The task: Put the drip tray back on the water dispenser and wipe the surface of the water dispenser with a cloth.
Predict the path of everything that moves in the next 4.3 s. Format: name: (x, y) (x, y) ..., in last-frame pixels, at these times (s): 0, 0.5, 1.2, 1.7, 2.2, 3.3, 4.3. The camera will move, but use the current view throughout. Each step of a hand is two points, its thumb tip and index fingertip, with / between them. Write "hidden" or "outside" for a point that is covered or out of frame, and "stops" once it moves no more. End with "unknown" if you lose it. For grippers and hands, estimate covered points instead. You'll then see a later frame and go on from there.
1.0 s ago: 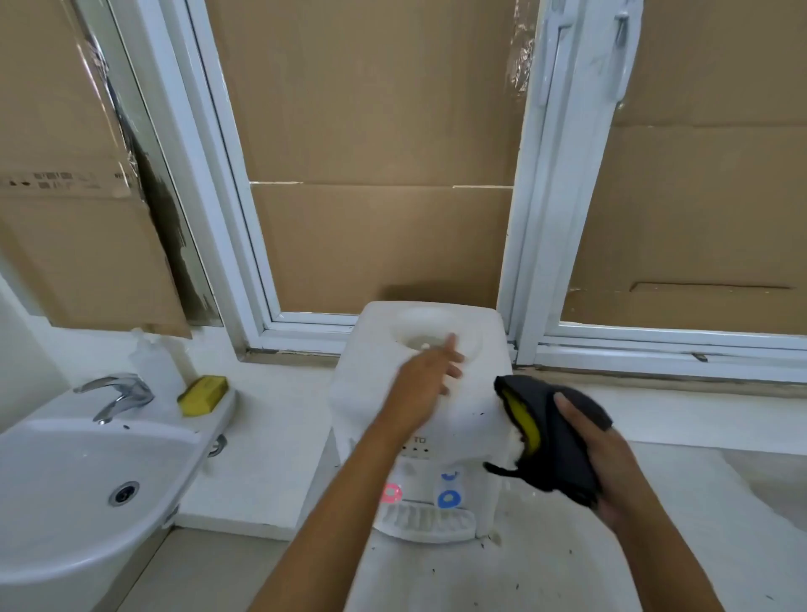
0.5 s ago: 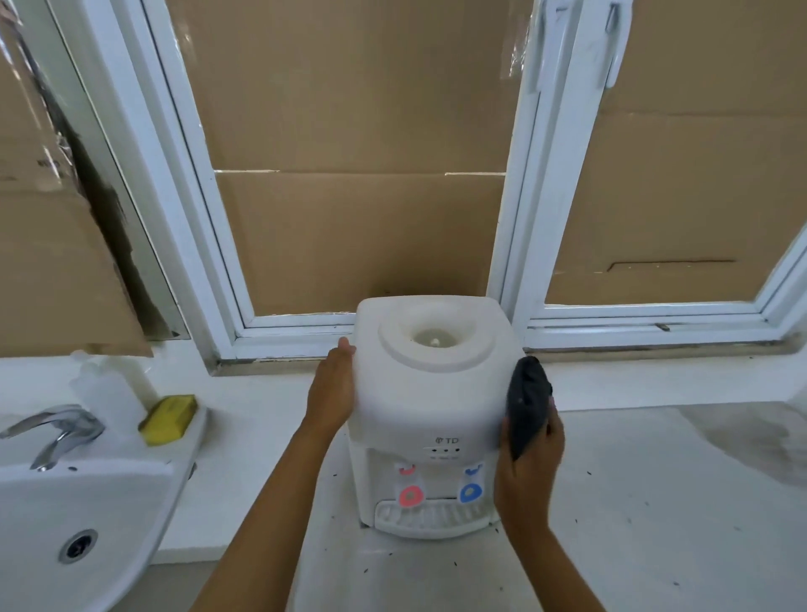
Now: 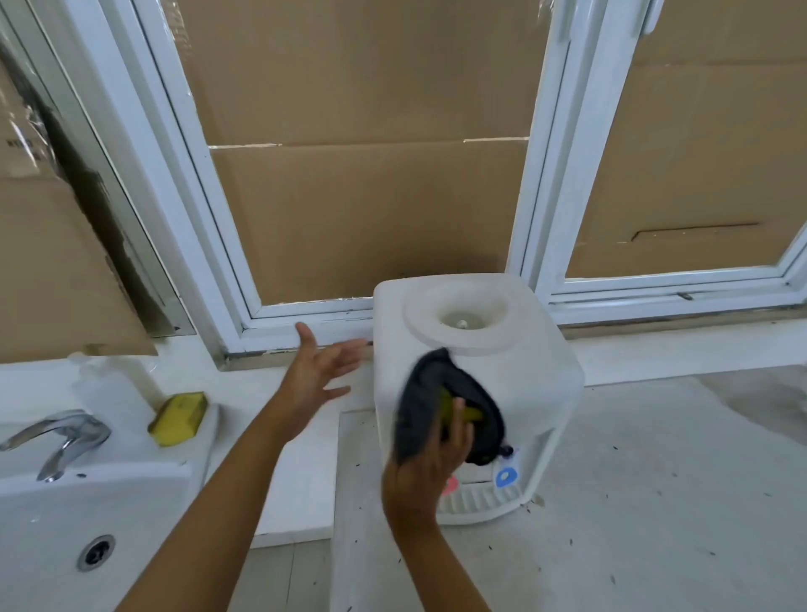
dark grey and yellow cloth: (444, 406) (320, 499) (473, 324) (419, 359) (411, 353) (418, 529) (646, 523)
left hand: (299, 322)/(361, 340) (197, 331)/(273, 340) (328, 318)/(375, 334) (265, 320)/(308, 322) (260, 328)/(306, 327) (303, 380)/(347, 381) (622, 504)/(604, 488)
right hand: (404, 428)/(431, 386) (332, 459)/(325, 461) (479, 344)/(470, 335) (392, 356)/(384, 342) (379, 359)/(385, 338) (402, 545)/(400, 526) (655, 475)/(627, 467)

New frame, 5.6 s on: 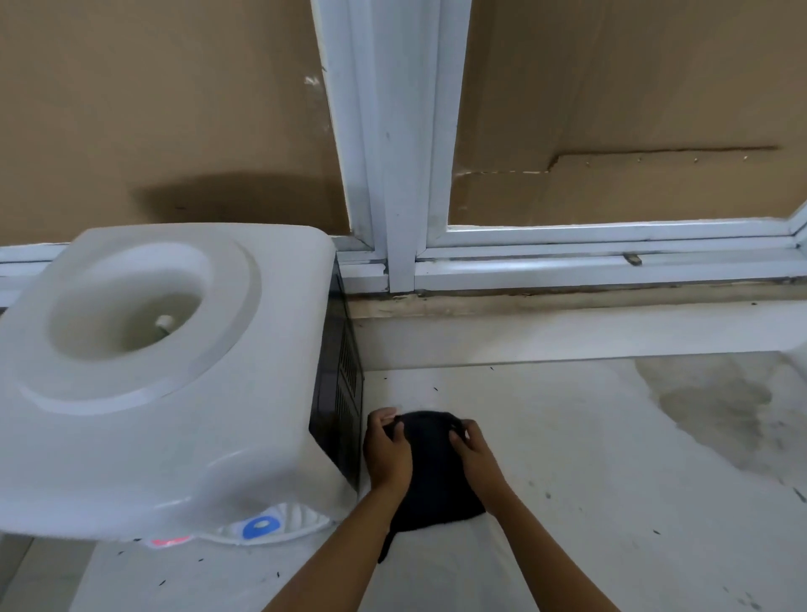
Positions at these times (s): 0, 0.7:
left hand: (397, 426)/(395, 414) (423, 422)/(420, 399)
right hand: (451, 433)/(447, 430) (457, 419)/(456, 395)

